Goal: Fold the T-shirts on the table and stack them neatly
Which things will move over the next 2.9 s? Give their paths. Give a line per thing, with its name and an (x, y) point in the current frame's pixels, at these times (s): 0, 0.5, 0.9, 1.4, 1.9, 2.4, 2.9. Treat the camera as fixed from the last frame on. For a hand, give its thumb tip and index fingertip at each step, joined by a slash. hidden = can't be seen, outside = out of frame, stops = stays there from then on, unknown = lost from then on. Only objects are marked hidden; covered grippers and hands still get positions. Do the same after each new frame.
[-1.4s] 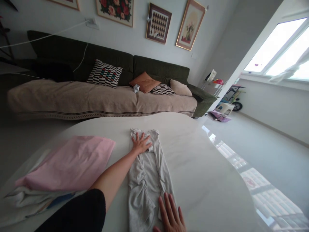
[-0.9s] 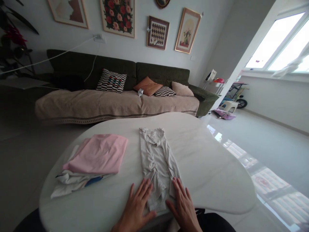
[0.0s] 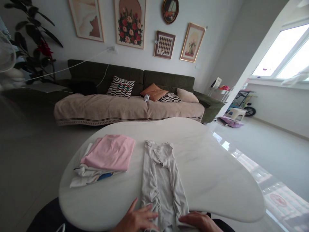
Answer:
light gray T-shirt: (162, 184) (161, 163) (161, 159) (161, 161) (160, 161) (163, 145) (164, 172)
left hand: outside/(157, 226) (154, 145)/(156, 147) (152, 144)/(152, 144) (154, 147)/(153, 140) (152, 149)/(148, 142) (153, 137)/(153, 134) (156, 172)/(160, 167)

